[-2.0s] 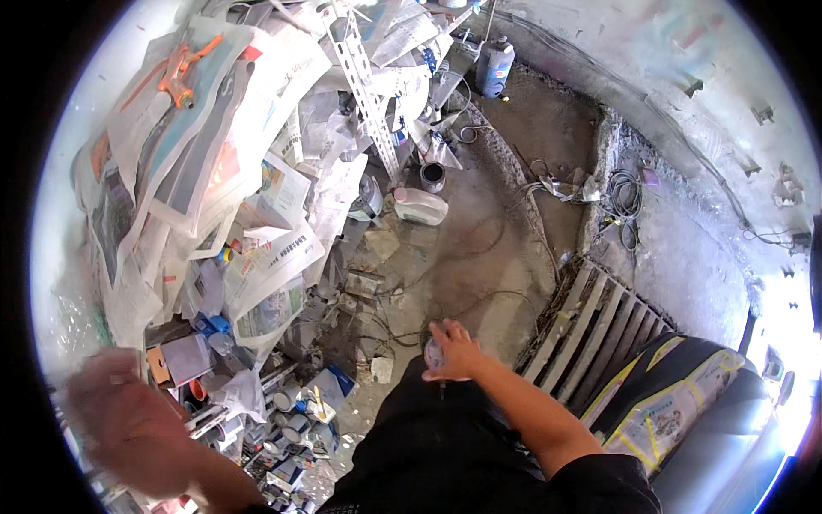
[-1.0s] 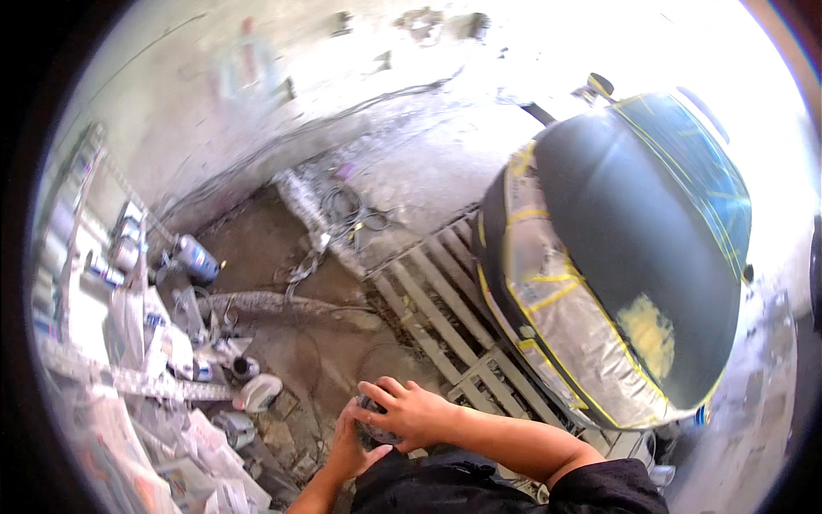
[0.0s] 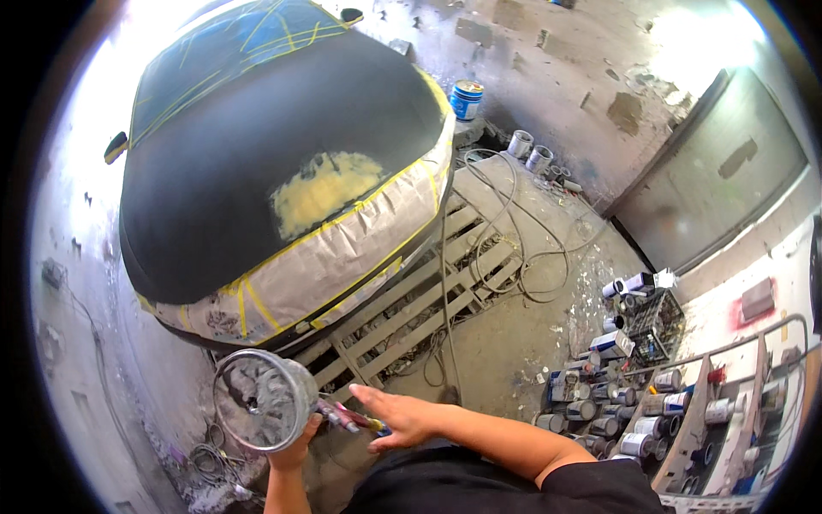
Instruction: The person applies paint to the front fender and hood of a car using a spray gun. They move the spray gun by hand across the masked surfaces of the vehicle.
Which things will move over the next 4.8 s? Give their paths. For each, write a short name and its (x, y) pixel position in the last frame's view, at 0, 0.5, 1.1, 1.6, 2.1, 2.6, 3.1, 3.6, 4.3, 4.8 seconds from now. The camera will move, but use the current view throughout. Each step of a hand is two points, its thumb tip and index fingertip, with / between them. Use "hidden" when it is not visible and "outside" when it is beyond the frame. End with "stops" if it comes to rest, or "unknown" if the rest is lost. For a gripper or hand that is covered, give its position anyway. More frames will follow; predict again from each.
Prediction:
paint spray gun with cup: (283, 403) (371, 338) (471, 331) (380, 402) (332, 428) (322, 424) (321, 427) (335, 429) (310, 408) (308, 406)
left hand: (316, 418)/(297, 395) (443, 382)/(410, 336) (299, 380)/(324, 345) (282, 460)/(308, 426) (278, 483)/(295, 452) (390, 461)/(370, 462) (388, 461)/(373, 463) (284, 500)/(283, 469) (359, 490)/(374, 478) (370, 481)/(380, 473)
right hand: (372, 448)/(354, 385) (432, 385)/(433, 338) (504, 390)/(487, 381) (439, 440)/(432, 434) (404, 461)/(382, 450) (395, 454)/(373, 444) (393, 457)/(375, 448) (403, 465)/(403, 463) (379, 443)/(372, 436) (368, 435)/(370, 436)

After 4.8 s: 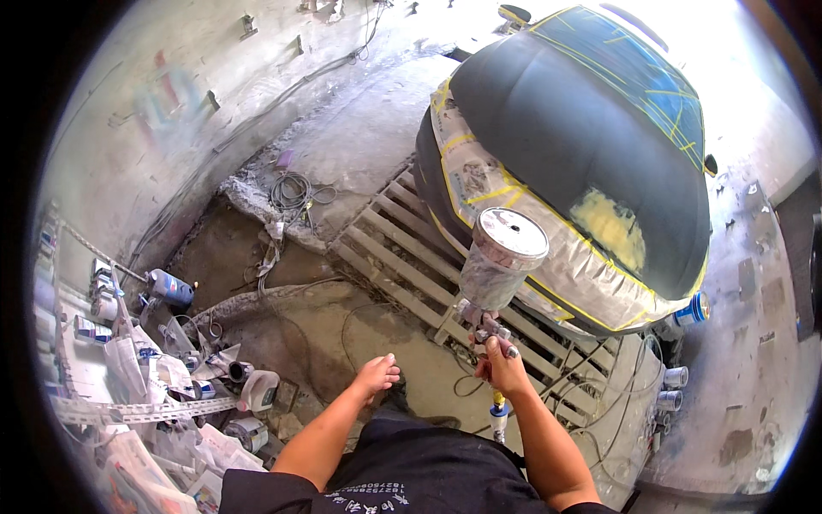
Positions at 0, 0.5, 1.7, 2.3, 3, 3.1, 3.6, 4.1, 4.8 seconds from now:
paint spray gun with cup: (493, 278) (495, 277) (502, 279) (508, 284) (496, 315) (498, 315) (502, 318) (501, 318) (499, 327)
left hand: (390, 355)/(395, 363) (397, 364)/(398, 369) (404, 349)/(405, 354) (410, 322)/(414, 327) (378, 271)/(396, 277) (378, 273)/(399, 282) (390, 268)/(411, 281) (385, 268)/(404, 279) (399, 273)/(415, 289)
right hand: (487, 339)/(474, 342) (484, 343)/(475, 344) (482, 352)/(489, 328) (497, 345)/(487, 344) (479, 375)/(475, 373) (481, 376)/(475, 370) (497, 372)/(476, 368) (477, 377)/(475, 374) (493, 383)/(475, 380)

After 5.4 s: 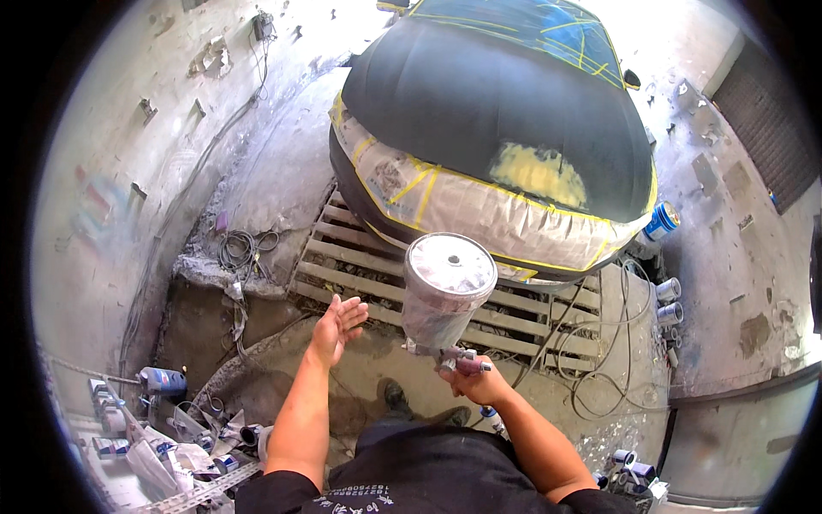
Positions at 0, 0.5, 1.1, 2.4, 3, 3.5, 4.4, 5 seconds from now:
paint spray gun with cup: (442, 310) (435, 306) (419, 312) (423, 239) (291, 148) (691, 252) (777, 425) (782, 410)
long grey air hose: (542, 346) (542, 346) (542, 346) (542, 346) (542, 346) (475, 406) (614, 406) (636, 403)
left hand: (336, 296)/(360, 302) (352, 302)/(375, 309) (340, 301)/(362, 310) (341, 431)/(339, 424) (356, 422)/(364, 396) (441, 414)/(434, 409) (533, 397)/(528, 395) (551, 357)/(544, 347)
right hand: (443, 375)/(444, 374) (440, 372)/(435, 369) (432, 374)/(426, 355) (395, 343)/(394, 299) (264, 306)/(275, 252) (566, 332)/(590, 287) (740, 412)/(742, 408) (765, 408)/(765, 409)

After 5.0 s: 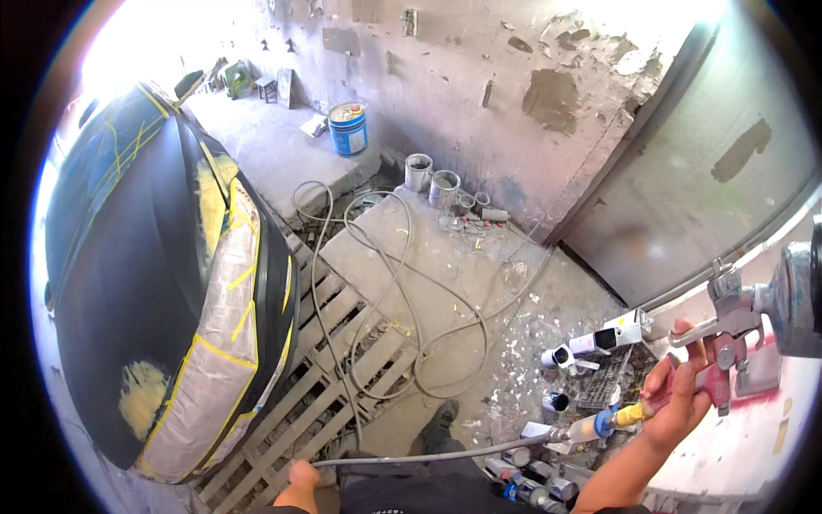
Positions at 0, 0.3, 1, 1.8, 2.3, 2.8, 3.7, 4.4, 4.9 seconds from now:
paint spray gun with cup: (758, 315) (736, 206) (485, 41) (347, 60) (297, 57) (246, 79) (227, 103) (208, 132) (211, 108)
long grey air hose: (417, 459) (450, 404) (396, 236) (377, 167) (367, 187) (363, 187) (341, 170) (354, 199) (353, 198)
left hand: (316, 474)/(306, 470) (343, 466)/(334, 467) (390, 401)/(389, 417) (441, 285)/(448, 301) (459, 258)/(470, 268) (446, 227)/(457, 234) (413, 206)/(424, 213) (427, 238)/(438, 246) (425, 236)/(434, 245)
right hand: (689, 364)/(692, 332) (682, 245)/(678, 225) (452, 78)/(450, 81) (365, 80)/(363, 83) (323, 78)/(315, 82) (282, 86)/(276, 93) (268, 97)/(267, 103) (255, 125)/(261, 125) (250, 111)/(256, 114)

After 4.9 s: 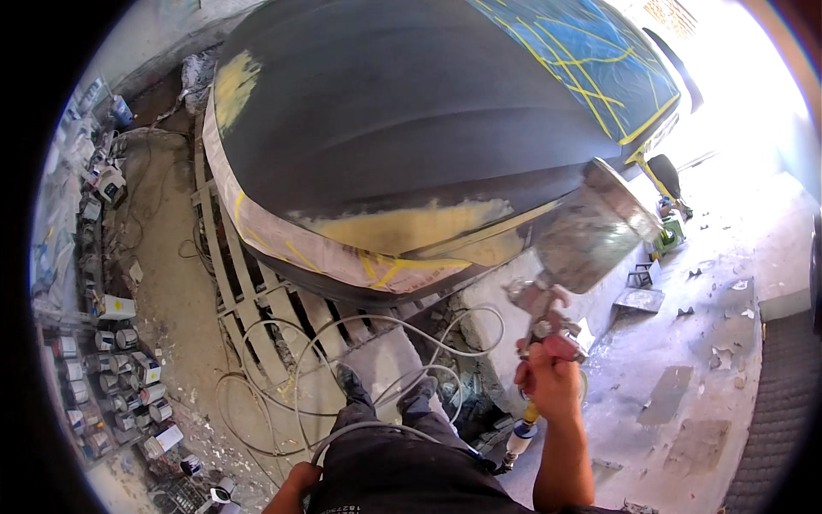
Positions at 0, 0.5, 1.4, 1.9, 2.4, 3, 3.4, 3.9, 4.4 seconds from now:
paint spray gun with cup: (578, 251) (528, 238) (598, 226) (658, 206) (391, 169) (316, 160) (636, 159) (646, 205) (402, 281)
long grey air hose: (385, 425) (379, 426) (390, 417) (425, 405) (393, 422) (390, 418) (432, 408) (431, 403) (384, 427)
left hand: (322, 472)/(314, 473) (319, 480)/(311, 478) (322, 467)/(317, 474) (350, 459)/(341, 467) (342, 487)/(339, 496) (327, 487)/(323, 494) (342, 456)/(329, 464) (355, 461)/(343, 471) (331, 494)/(327, 500)
right hand: (534, 345)/(525, 354) (490, 341)/(485, 350) (555, 309)/(547, 316) (623, 276)/(614, 280) (420, 289)/(429, 277) (353, 280)/(362, 266) (604, 240)/(599, 241) (605, 278)/(603, 282) (437, 361)/(434, 340)

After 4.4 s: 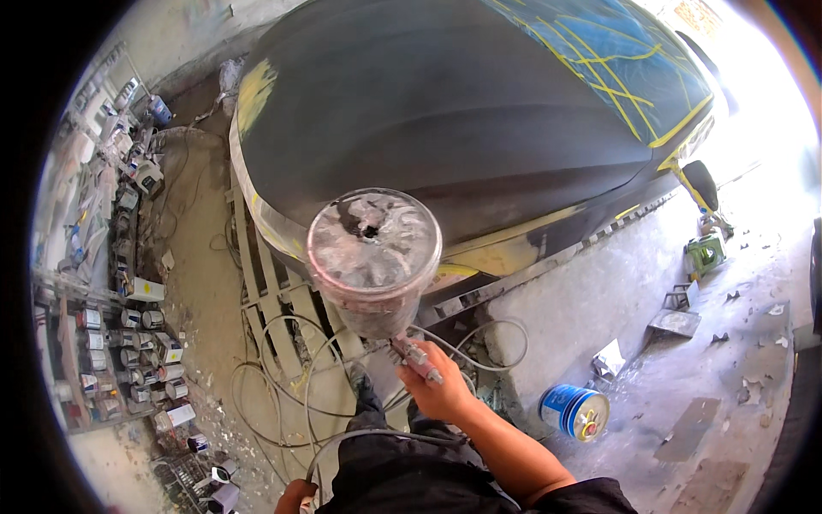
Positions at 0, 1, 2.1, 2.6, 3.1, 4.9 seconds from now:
paint spray gun with cup: (378, 283) (515, 294) (529, 234) (648, 249) (458, 276) (540, 349)
long grey air hose: (383, 432) (382, 434) (421, 429) (436, 422) (425, 426) (420, 432)
left hand: (318, 489)/(313, 494) (308, 493)/(303, 487) (357, 485)/(352, 493) (368, 479)/(361, 479) (364, 490)/(358, 492) (375, 505)/(364, 509)
right hand: (407, 370)/(407, 346) (486, 371)/(483, 364) (541, 337)/(539, 345) (609, 324)/(608, 324) (490, 369)/(492, 355) (519, 384)/(521, 375)

